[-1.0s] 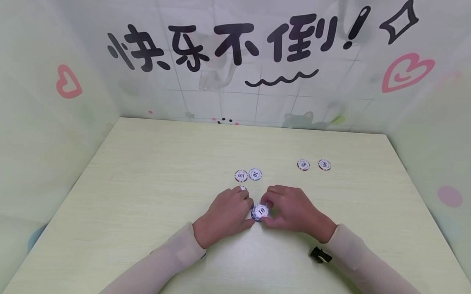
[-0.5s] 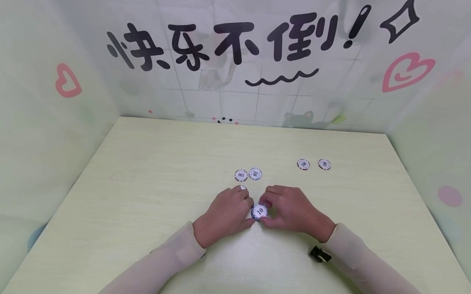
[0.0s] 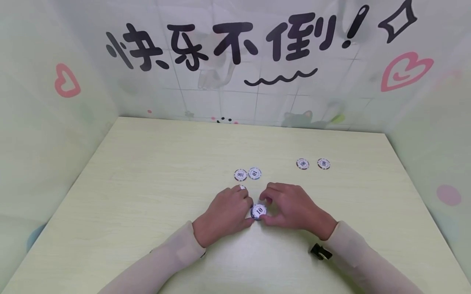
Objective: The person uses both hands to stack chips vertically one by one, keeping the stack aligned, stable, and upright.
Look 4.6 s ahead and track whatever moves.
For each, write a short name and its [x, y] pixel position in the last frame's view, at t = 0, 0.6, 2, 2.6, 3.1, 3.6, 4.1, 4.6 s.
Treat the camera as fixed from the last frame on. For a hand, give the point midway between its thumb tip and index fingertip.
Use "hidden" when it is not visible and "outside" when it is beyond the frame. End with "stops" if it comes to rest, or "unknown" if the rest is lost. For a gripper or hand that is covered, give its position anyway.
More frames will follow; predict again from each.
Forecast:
white 100 poker chip: [302, 163] [302, 163] [302, 164] [302, 165] [302, 167] [299, 171] [295, 175] [291, 179]
right hand: [255, 209] [269, 189] [293, 165] [295, 166] [297, 168] [294, 171] [290, 176] [286, 180]

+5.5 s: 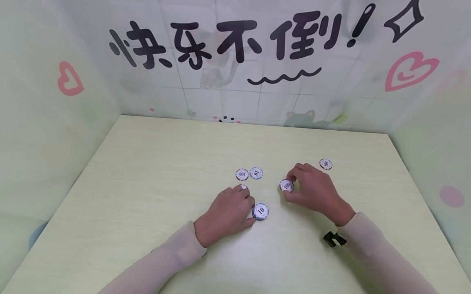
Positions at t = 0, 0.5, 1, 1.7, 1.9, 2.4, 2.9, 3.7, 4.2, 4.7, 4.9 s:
white 100 poker chip: [286, 185] [281, 192] [275, 200] [265, 208] [263, 209] stops
right hand: [280, 187] [275, 193] [268, 201] [259, 209] [258, 210] [255, 211] [255, 210] [282, 186] [300, 173] [315, 164] [318, 163]

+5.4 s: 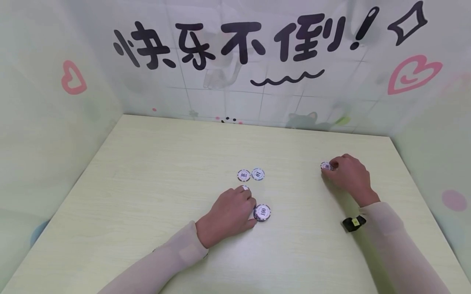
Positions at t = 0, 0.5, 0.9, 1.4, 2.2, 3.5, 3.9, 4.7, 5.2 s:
white 100 poker chip: [326, 167] [324, 170] [319, 173] [311, 177] [298, 183] [275, 205] [269, 208] [264, 211] [263, 211]
right hand: [320, 167] [318, 171] [313, 173] [306, 177] [293, 185] [269, 205] [264, 209] [259, 211] [258, 212]

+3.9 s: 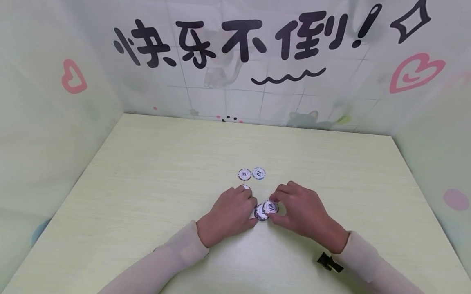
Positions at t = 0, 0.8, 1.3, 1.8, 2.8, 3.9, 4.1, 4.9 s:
left hand: [247, 212] [247, 212] [247, 212] [246, 212] [235, 193] stops

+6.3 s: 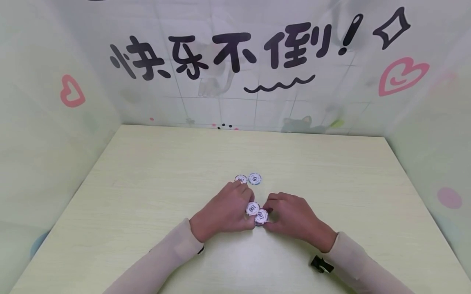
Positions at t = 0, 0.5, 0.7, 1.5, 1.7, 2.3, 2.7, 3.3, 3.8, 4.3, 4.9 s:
white 100 poker chip: [252, 208] [258, 214] stops
white 100 poker chip: [241, 180] [241, 180] [241, 180] [241, 180] [241, 180] [241, 180] [241, 180] [241, 181] [240, 184] [240, 186] [244, 189]
left hand: [244, 209] [249, 213] [251, 214] [252, 214] [250, 212] [238, 195] [235, 184] [232, 182] [229, 187] [230, 189] [235, 190]

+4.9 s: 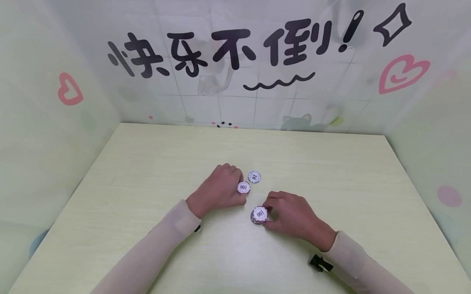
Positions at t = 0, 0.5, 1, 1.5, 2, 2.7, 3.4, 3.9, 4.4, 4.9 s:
white 100 poker chip: [244, 187] [248, 193] [253, 199] [259, 210] stops
left hand: [234, 189] [238, 194] [244, 202] [249, 210] [251, 212] [252, 202] [245, 180] [247, 178] [241, 182] [242, 185]

